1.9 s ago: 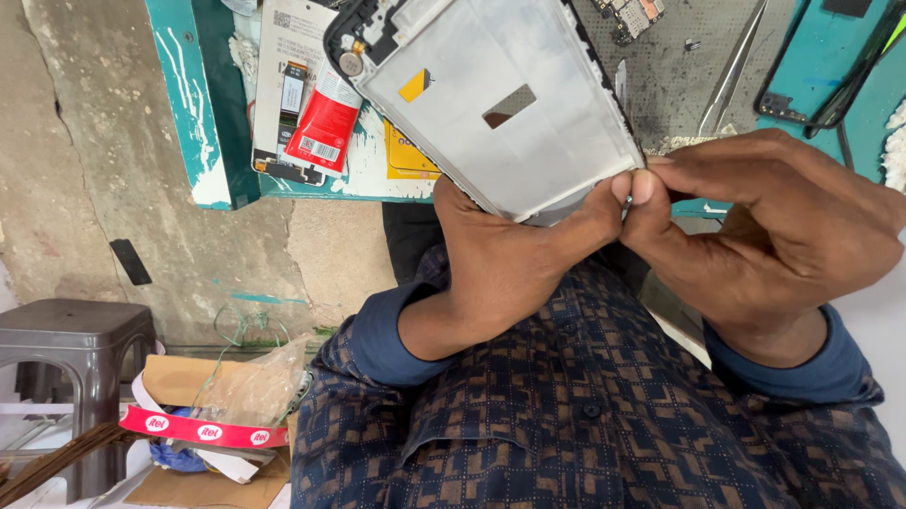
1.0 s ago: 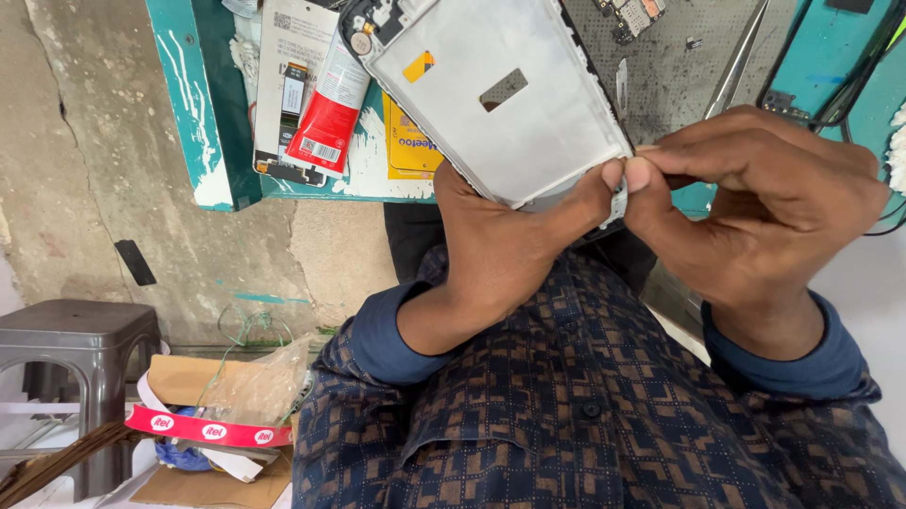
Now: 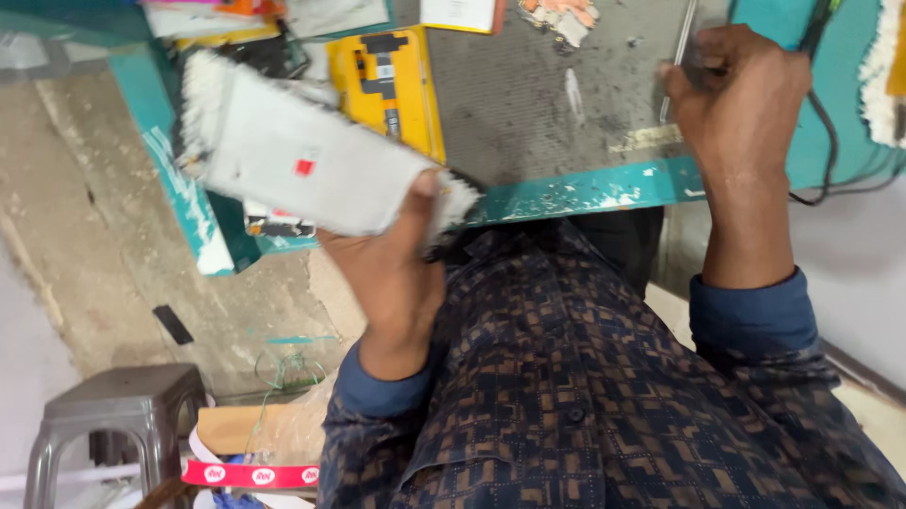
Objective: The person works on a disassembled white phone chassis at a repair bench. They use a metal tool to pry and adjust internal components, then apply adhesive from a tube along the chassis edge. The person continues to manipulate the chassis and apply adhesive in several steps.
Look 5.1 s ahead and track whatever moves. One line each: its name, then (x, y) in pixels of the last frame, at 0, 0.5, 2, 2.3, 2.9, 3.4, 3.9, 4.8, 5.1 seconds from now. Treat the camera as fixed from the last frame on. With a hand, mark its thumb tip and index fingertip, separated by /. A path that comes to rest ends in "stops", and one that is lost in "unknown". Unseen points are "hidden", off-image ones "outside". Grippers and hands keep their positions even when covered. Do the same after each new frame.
white phone chassis with black rim: (319, 160) (387, 125) (439, 117) (442, 117) (440, 120) stops
metal tweezers: (679, 54) (794, 33) (709, 313) (737, 284) (730, 297) (738, 315) (737, 317) (733, 319) (723, 318)
left hand: (425, 177)/(377, 152) (516, 169)/(488, 146) (577, 176)/(553, 165) (583, 179)/(556, 165) (582, 176)/(555, 162) (583, 177)/(559, 165) (584, 180)/(559, 168) stops
right hand: (678, 73)/(706, 54) (824, 43)/(834, 6) (626, 238)/(706, 257) (668, 206)/(747, 216) (666, 210)/(762, 240) (653, 225)/(746, 255) (650, 230)/(733, 259) (645, 228)/(733, 255) (629, 227)/(711, 257)

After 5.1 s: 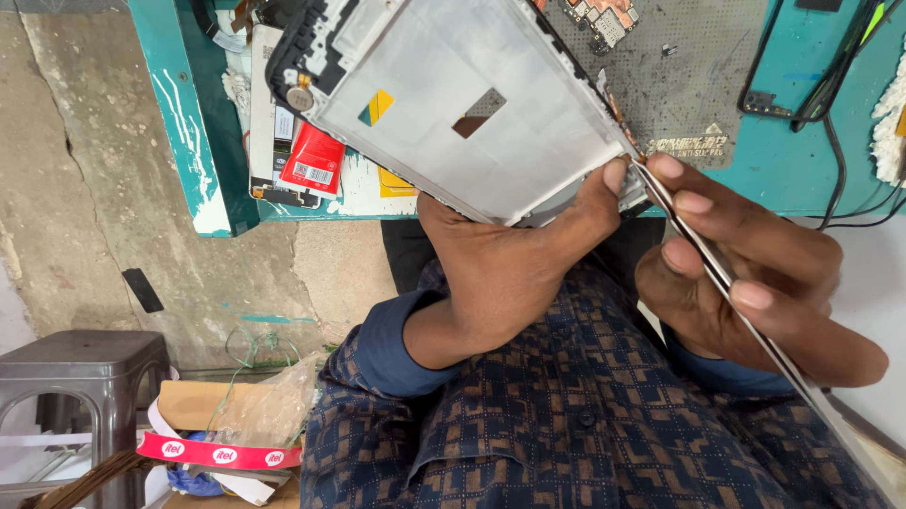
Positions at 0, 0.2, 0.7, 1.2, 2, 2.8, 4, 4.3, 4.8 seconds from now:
metal tweezers: (759, 325) (751, 323) (761, 327) (765, 320) (753, 325) (749, 338) (775, 316) (768, 317) (767, 323)
right hand: (650, 232)/(736, 268) (662, 237)/(753, 268) (665, 247)/(760, 281) (648, 228)/(742, 264) (658, 235)/(747, 264) (671, 249)/(755, 282) (695, 233)/(787, 265) (681, 236)/(773, 263) (669, 241)/(764, 274)

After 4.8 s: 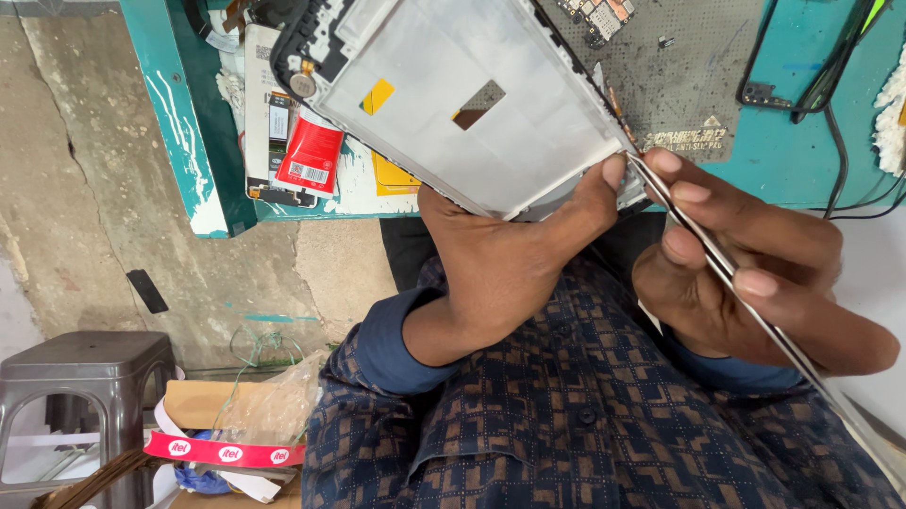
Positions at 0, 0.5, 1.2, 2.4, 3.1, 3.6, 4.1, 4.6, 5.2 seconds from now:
white phone chassis with black rim: (473, 98) (471, 98) (468, 97) (468, 100) (467, 106) (461, 111) (453, 117) (454, 116) (448, 110)
left hand: (614, 169)/(589, 157) (616, 174)/(590, 162) (616, 170)/(592, 158) (616, 173)/(590, 158) (620, 179)/(592, 167) (618, 189)/(593, 172) (612, 190)/(581, 167) (621, 186)/(592, 180) (618, 180)/(583, 164)
right hand: (666, 235)/(760, 268) (673, 235)/(766, 265) (673, 235)/(776, 266) (677, 239)/(778, 262) (694, 224)/(779, 261) (670, 223)/(766, 263) (659, 230)/(755, 270) (666, 214)/(755, 256) (688, 223)/(773, 256)

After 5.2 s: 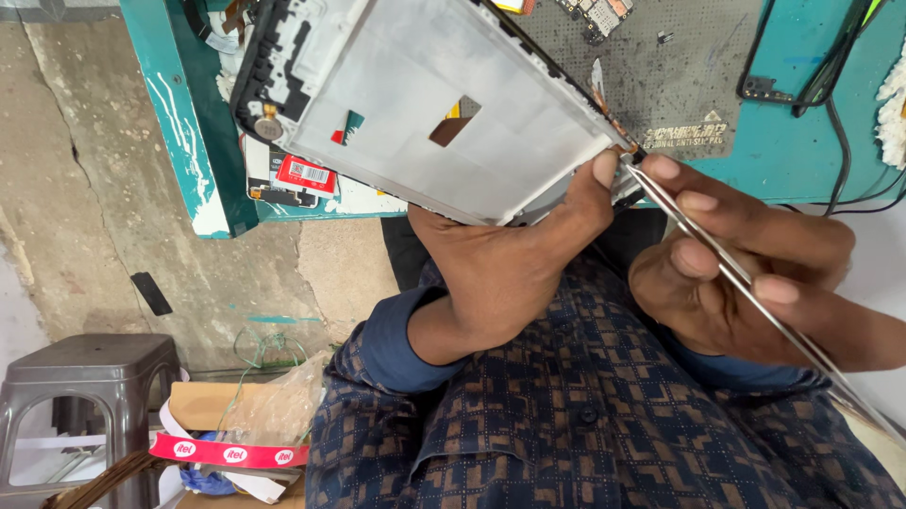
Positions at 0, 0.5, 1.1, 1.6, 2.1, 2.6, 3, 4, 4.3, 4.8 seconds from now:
white phone chassis with black rim: (447, 107) (448, 112) (451, 107) (456, 111) (446, 165) (439, 187) (450, 160) (451, 145) (461, 121) (453, 125)
metal tweezers: (767, 303) (761, 317) (757, 308) (763, 301) (720, 337) (682, 324) (722, 310) (721, 311) (754, 284) (739, 303)
left hand: (619, 176)/(583, 161) (618, 180)/(585, 168) (607, 162)/(572, 148) (616, 177)/(586, 167) (588, 208)/(569, 188) (581, 230)/(561, 204) (590, 204)/(570, 171) (580, 193)/(554, 161) (578, 182)/(563, 157) (581, 184)/(561, 159)
right hand: (689, 219)/(775, 251) (669, 227)/(746, 251) (675, 215)/(768, 245) (681, 215)/(769, 231) (639, 280)/(733, 295) (632, 301)/(663, 253) (625, 270)/(729, 273) (630, 252)/(724, 260) (664, 231)/(760, 240) (634, 242)/(730, 250)

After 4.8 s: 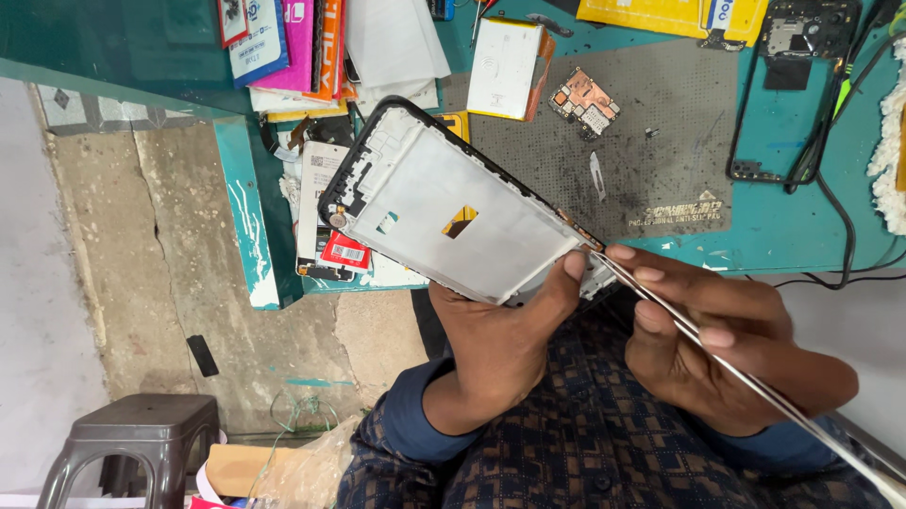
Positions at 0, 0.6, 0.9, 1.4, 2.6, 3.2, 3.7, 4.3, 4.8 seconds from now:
white phone chassis with black rim: (464, 213) (465, 215) (464, 215) (465, 214) (467, 194) (472, 195) (466, 196) (468, 204) (466, 210)
metal tweezers: (739, 373) (733, 381) (732, 385) (730, 383) (758, 154) (719, 146) (698, 151) (781, 253) (744, 382)
left hand: (579, 261)/(559, 240) (586, 264)/(562, 243) (579, 263)/(561, 244) (582, 264)/(562, 243) (557, 243)/(527, 211) (561, 248)/(534, 215) (562, 248)/(538, 218) (578, 260)/(556, 241) (586, 269)/(569, 245)
right hand: (636, 313)/(720, 323) (643, 319)/(729, 330) (643, 320)/(735, 330) (637, 321)/(720, 326) (696, 196)/(728, 184) (673, 188)/(699, 196) (667, 186)/(695, 191) (770, 251)/(802, 218) (655, 316)/(750, 339)

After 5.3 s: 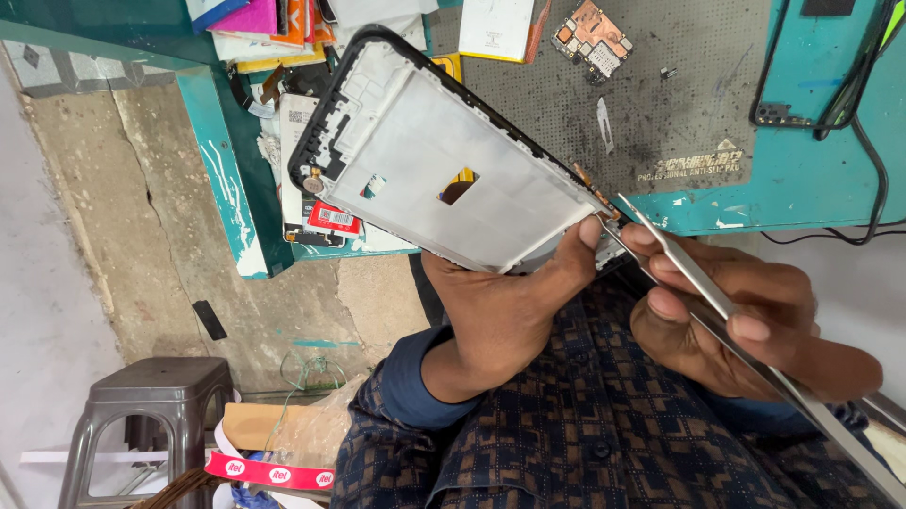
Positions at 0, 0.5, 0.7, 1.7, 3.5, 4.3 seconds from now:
white phone chassis with black rim: (459, 170) (457, 174) (457, 174) (459, 171) (484, 152) (479, 160)
metal tweezers: (750, 344) (751, 344) (751, 342) (765, 339) (805, 336) (748, 357)
right hand: (644, 289)/(746, 302) (642, 295)/(745, 306) (647, 294)/(748, 302) (669, 318)/(720, 278) (747, 296)/(768, 349) (681, 358)/(698, 309)

